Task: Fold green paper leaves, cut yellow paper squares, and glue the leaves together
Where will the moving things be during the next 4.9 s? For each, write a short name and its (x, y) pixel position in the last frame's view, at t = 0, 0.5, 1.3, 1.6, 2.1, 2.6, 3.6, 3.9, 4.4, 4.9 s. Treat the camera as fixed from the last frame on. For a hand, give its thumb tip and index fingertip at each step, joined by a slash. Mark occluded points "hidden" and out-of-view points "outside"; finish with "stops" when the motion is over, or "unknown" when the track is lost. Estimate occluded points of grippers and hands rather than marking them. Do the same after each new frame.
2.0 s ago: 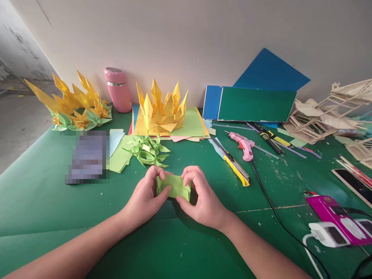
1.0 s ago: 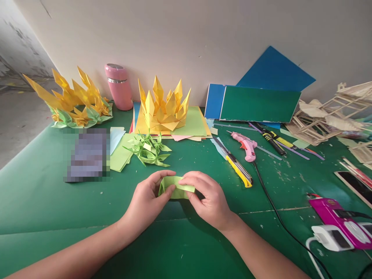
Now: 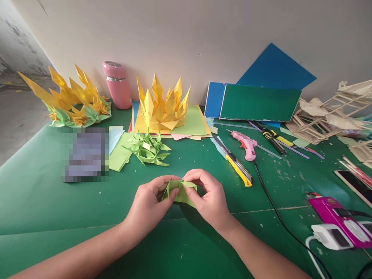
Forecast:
folded green paper: (180, 191) (179, 193) (179, 194) (179, 193) (179, 193) (179, 194) (171, 182) stops
left hand: (178, 189)/(180, 182) (178, 188)/(180, 184) (178, 189)/(175, 183) (178, 189)/(177, 189) (177, 189)/(178, 189) (171, 191)/(174, 195) (175, 177)/(164, 181) (176, 177)/(165, 180) (176, 175)/(169, 174) (175, 175)/(169, 175)
right hand: (187, 184)/(186, 185) (186, 184)/(186, 186) (187, 188)/(186, 186) (188, 188)/(186, 186) (186, 189)/(185, 184) (184, 189)/(183, 187) (184, 185)/(185, 182) (184, 184)/(184, 174) (184, 185)/(179, 191) (179, 189)/(176, 194)

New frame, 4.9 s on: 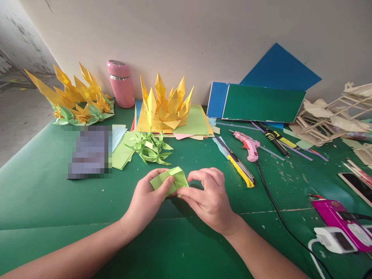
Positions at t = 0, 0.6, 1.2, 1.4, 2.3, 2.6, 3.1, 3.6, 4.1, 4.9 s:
folded green paper: (172, 180) (172, 180) (174, 182) (174, 181) (170, 181) (170, 181) (175, 192) (176, 192) (176, 194) (180, 192)
left hand: (178, 174)/(172, 174) (182, 182)/(172, 173) (181, 182)/(172, 172) (182, 182)/(172, 171) (180, 180)/(170, 178) (182, 185)/(171, 176) (180, 177)/(178, 180) (177, 173)/(175, 177) (178, 175)/(171, 185) (182, 179)/(174, 183)
right hand: (181, 188)/(178, 193) (182, 188)/(179, 193) (183, 187)/(179, 189) (185, 184)/(182, 189) (183, 183)/(184, 184) (183, 181)/(188, 189) (186, 187)/(195, 192) (185, 182)/(191, 188) (185, 180)/(188, 187) (190, 178)/(190, 179)

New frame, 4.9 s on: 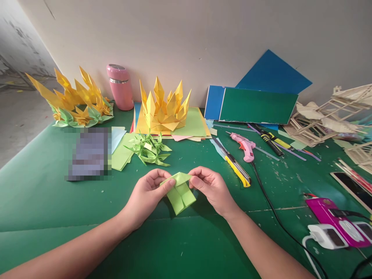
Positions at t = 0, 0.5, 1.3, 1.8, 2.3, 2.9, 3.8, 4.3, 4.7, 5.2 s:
folded green paper: (179, 192) (178, 196) (177, 197) (175, 193) (177, 196) (176, 197) (173, 192) (173, 197) (174, 200) (171, 194)
left hand: (180, 179)/(172, 183) (181, 179)/(178, 178) (182, 190)/(180, 182) (179, 185)/(173, 179) (181, 190)/(178, 183) (174, 190)/(173, 190) (177, 182)/(171, 179) (176, 187)/(173, 184) (178, 190)/(174, 184) (177, 181)/(169, 181)
right hand: (188, 178)/(188, 180) (183, 187)/(180, 181) (187, 184)/(182, 186) (191, 178)/(185, 174) (185, 184)/(185, 183) (190, 177)/(189, 193) (182, 184)/(189, 193) (184, 185)/(185, 191) (183, 188)/(188, 194) (186, 180)/(181, 185)

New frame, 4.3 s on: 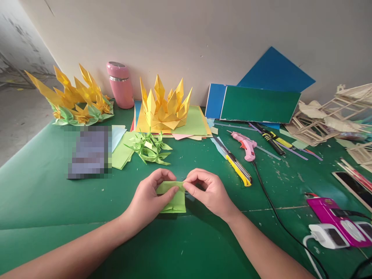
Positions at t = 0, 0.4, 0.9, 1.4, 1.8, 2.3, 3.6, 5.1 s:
folded green paper: (173, 196) (174, 199) (171, 193) (179, 198) (180, 183) (181, 179) (179, 189) (181, 191)
left hand: (177, 186)/(173, 183) (178, 189)/(175, 183) (177, 180)/(169, 179) (176, 186)/(184, 191) (172, 182)/(181, 176) (174, 184)/(181, 171) (174, 181)/(179, 177) (176, 187)/(182, 185)
right hand: (184, 183)/(186, 190) (184, 187)/(188, 193) (187, 179)/(182, 184) (187, 176)/(181, 179) (180, 195)/(187, 174) (185, 188)/(188, 174) (183, 184)/(179, 185) (185, 183)/(186, 187)

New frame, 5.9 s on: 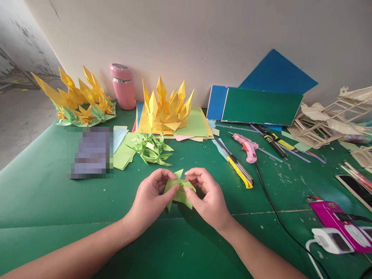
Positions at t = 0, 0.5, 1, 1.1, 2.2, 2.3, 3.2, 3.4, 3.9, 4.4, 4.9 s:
folded green paper: (180, 191) (180, 192) (173, 181) stops
left hand: (180, 186)/(174, 181) (181, 191)/(174, 181) (175, 174)/(160, 168) (174, 173)/(160, 167) (178, 176)/(166, 169) (180, 178)/(166, 169) (182, 183)/(167, 170) stops
right hand: (187, 187)/(186, 177) (188, 190)/(193, 184) (182, 188)/(181, 180) (181, 187)/(182, 175) (182, 195)/(174, 200) (183, 194)/(174, 200) (183, 194)/(175, 202) (184, 193)/(176, 200) (186, 193)/(173, 201) (185, 193)/(174, 201) (184, 200)/(173, 204)

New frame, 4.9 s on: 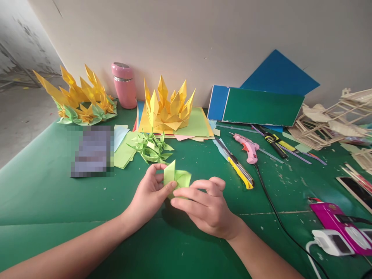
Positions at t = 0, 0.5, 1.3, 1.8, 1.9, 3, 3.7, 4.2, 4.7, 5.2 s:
folded green paper: (176, 179) (175, 181) (175, 190) (176, 185) (177, 185) (172, 197) stops
left hand: (182, 180)/(167, 169) (181, 179)/(165, 168) (181, 176)/(173, 180) (178, 175)/(170, 180) (179, 176)/(172, 177) (155, 204)/(166, 210) (164, 208)/(163, 212) (166, 200)/(170, 206) (155, 200)/(170, 207) (152, 204)/(168, 207)
right hand: (184, 199)/(173, 204) (184, 185)/(184, 189) (183, 187)/(191, 197) (185, 181)/(187, 186) (185, 181)/(190, 187) (187, 195)/(179, 206) (201, 190)/(194, 205) (185, 187)/(183, 196) (186, 186)/(177, 190) (187, 194)/(173, 200)

